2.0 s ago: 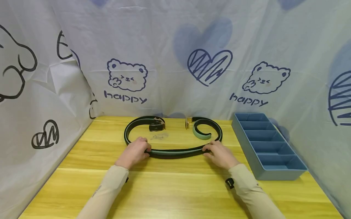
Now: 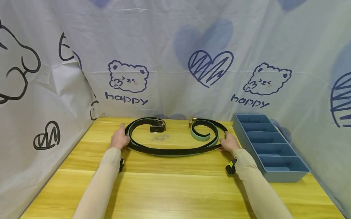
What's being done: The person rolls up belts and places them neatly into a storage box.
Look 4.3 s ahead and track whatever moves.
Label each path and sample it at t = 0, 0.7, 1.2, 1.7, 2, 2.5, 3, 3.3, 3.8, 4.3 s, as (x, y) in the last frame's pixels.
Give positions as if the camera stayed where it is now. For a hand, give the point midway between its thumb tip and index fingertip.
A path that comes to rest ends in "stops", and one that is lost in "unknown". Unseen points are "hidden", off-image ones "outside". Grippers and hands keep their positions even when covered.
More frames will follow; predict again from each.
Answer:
black belt with gold buckle: (175, 151) (175, 150) (176, 163) (178, 161) (175, 160) (176, 160) (177, 161) (180, 164) (188, 163) (191, 171)
left hand: (127, 128) (128, 118) (138, 120) (136, 123) (137, 127) (150, 136) (152, 140) (155, 135) (176, 151) (170, 157)
right hand: (220, 133) (217, 134) (217, 136) (217, 134) (197, 143) (184, 154) (184, 156) (191, 154) (195, 150) (189, 161)

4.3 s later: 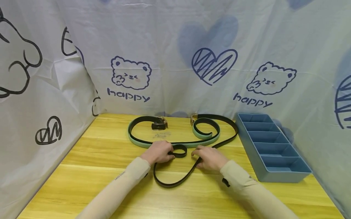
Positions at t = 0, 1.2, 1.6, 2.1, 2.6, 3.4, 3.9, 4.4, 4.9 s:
black belt with gold buckle: (192, 170) (187, 174) (185, 172) (176, 170) (168, 167) (177, 148) stops
left hand: (171, 155) (167, 155) (167, 160) (168, 153) (154, 153) (144, 150) (146, 149) (138, 149) (139, 151)
right hand: (191, 160) (185, 169) (181, 172) (179, 166) (164, 167) (152, 167) (148, 162) stops

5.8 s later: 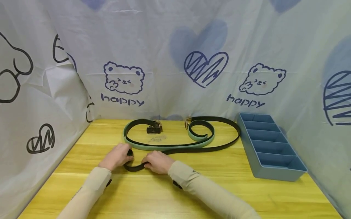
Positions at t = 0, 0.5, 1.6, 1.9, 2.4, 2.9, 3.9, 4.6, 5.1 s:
black belt with gold buckle: (173, 151) (172, 151) (172, 149) (172, 149) (172, 149) (174, 150) (175, 151) (177, 150) (180, 148)
left hand: (133, 154) (136, 158) (141, 159) (140, 157) (140, 160) (141, 160) (146, 161) (149, 161) (149, 162)
right hand: (143, 162) (144, 160) (146, 156) (142, 156) (139, 158) (140, 158) (143, 161) (147, 161) (150, 160)

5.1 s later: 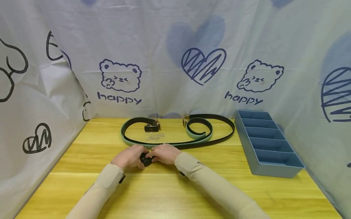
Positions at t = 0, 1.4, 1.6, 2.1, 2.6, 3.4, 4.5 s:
black belt with gold buckle: (178, 147) (154, 157) (155, 159) (158, 158) (159, 159) (165, 158) (169, 161)
left hand: (147, 161) (156, 162) (158, 161) (158, 162) (161, 162) (165, 161) (171, 161)
right hand: (148, 158) (154, 161) (157, 159) (158, 160) (162, 160) (165, 162) (169, 162)

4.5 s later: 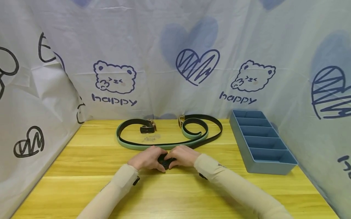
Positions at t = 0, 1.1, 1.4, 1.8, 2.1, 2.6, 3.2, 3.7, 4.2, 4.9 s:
black belt with gold buckle: (166, 161) (167, 159) (168, 161) (170, 159) (169, 161) (170, 159) (172, 162) (172, 162) (173, 161) (175, 161)
left hand: (167, 162) (168, 161) (168, 161) (170, 162) (170, 161) (170, 162) (173, 163) (174, 162) (172, 165) (175, 162)
right hand: (166, 162) (167, 162) (169, 161) (169, 162) (170, 162) (170, 163) (171, 164) (172, 163) stops

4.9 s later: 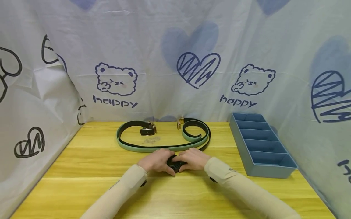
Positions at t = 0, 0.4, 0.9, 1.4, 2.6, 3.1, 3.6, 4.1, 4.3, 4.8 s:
black belt with gold buckle: (175, 164) (176, 163) (177, 163) (179, 163) (181, 162) (182, 162) (181, 160) (181, 161) stops
left hand: (175, 164) (175, 164) (176, 164) (178, 163) (180, 164) stops
right hand: (174, 164) (175, 166) (177, 164) (178, 163) (179, 163) (179, 163) stops

